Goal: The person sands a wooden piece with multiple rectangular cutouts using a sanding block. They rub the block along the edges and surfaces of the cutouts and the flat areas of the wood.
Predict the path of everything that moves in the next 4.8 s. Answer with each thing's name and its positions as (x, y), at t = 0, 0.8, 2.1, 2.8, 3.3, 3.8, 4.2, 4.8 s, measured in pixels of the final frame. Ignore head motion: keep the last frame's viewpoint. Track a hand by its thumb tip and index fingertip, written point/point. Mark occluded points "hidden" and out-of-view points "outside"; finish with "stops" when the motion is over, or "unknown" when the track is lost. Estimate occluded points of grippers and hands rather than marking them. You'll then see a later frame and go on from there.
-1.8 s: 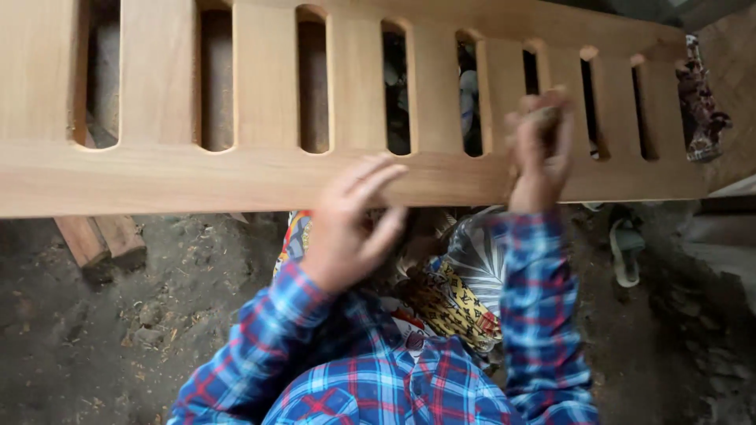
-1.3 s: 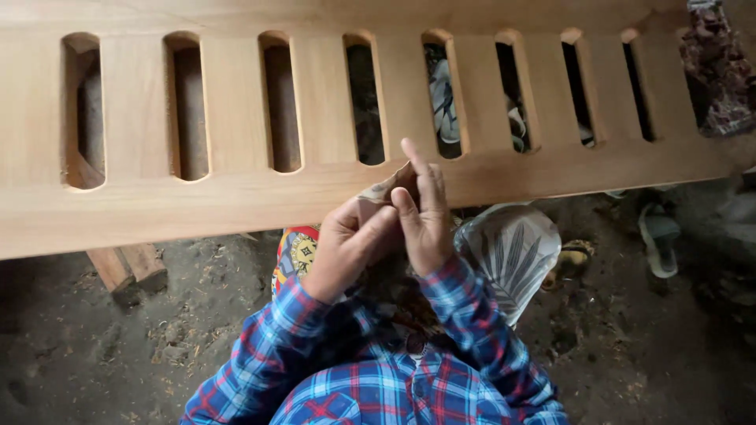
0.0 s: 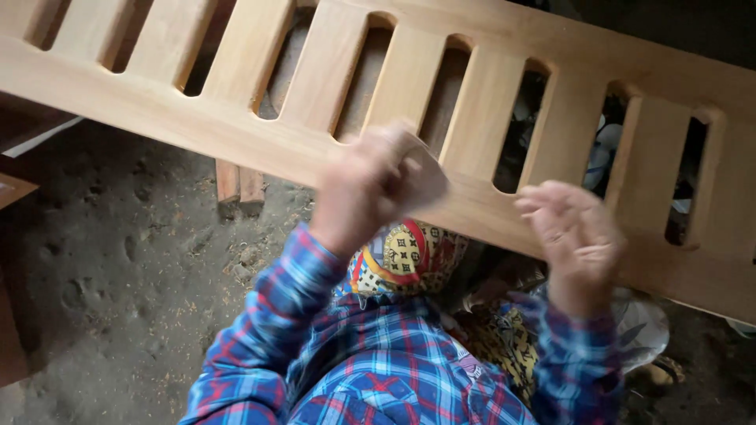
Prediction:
folded piece of sandpaper: (419, 175) (333, 99) (332, 85) (332, 85) (355, 32) (339, 71) (348, 45) (361, 36)
left hand: (402, 173)/(418, 138) (354, 120)/(308, 71) (340, 109)/(315, 61) (342, 103)/(313, 57) (363, 47)/(337, 14) (348, 83)/(321, 39) (355, 62)/(332, 15) (363, 42)/(344, 21)
right hand: (536, 212)/(542, 191) (582, 172)/(591, 155) (593, 181)/(596, 158) (595, 183)/(600, 159) (592, 183)/(599, 159) (584, 184)/(596, 159) stops

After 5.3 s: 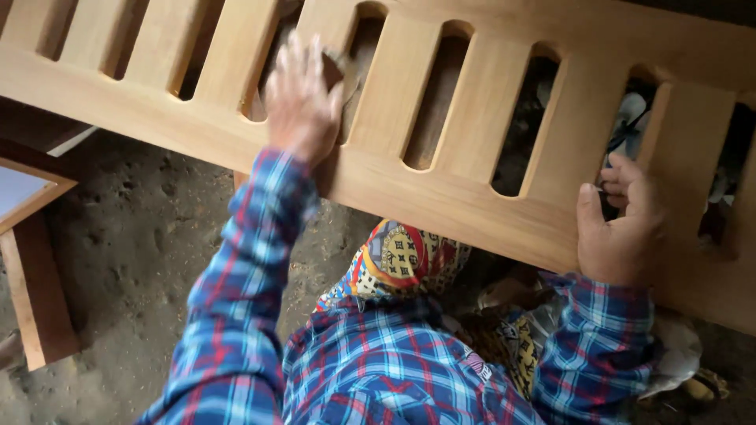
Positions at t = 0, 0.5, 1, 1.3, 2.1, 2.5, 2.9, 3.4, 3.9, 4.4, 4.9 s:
folded piece of sandpaper: (333, 76) (342, 31) (347, 99) (385, 124) (415, 79) (419, 115) (414, 48) (383, 92) (226, 95) (242, 69) hidden
left hand: (341, 86)/(314, 37) (326, 16)/outside (330, 94)/(321, 63) (401, 139)/(362, 91) (442, 104)/(385, 51) (427, 142)/(395, 89) (431, 72)/(387, 27) (395, 125)/(366, 78) (246, 113)/(196, 77) (260, 87)/(218, 47) (287, 49)/(266, 30)
right hand: (591, 190)/(614, 155) (598, 188)/(616, 160) (597, 186)/(615, 158) (593, 187)/(612, 159) (585, 189)/(600, 160) stops

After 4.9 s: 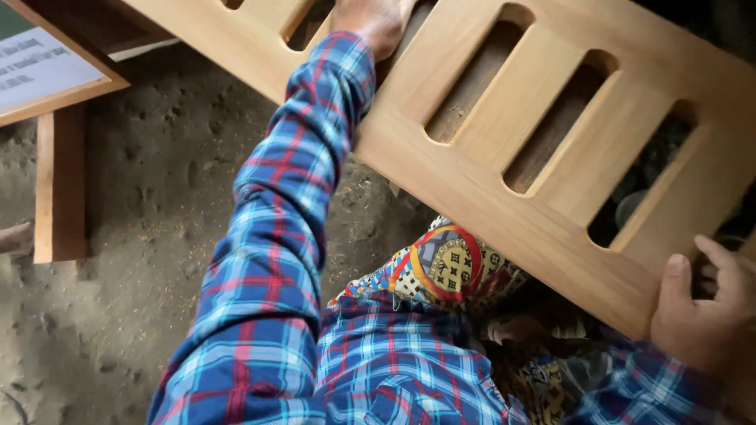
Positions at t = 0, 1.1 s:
left hand: (404, 27)/(387, 1) (389, 32)/outside
right hand: (684, 262)/(703, 237) (669, 261)/(690, 238)

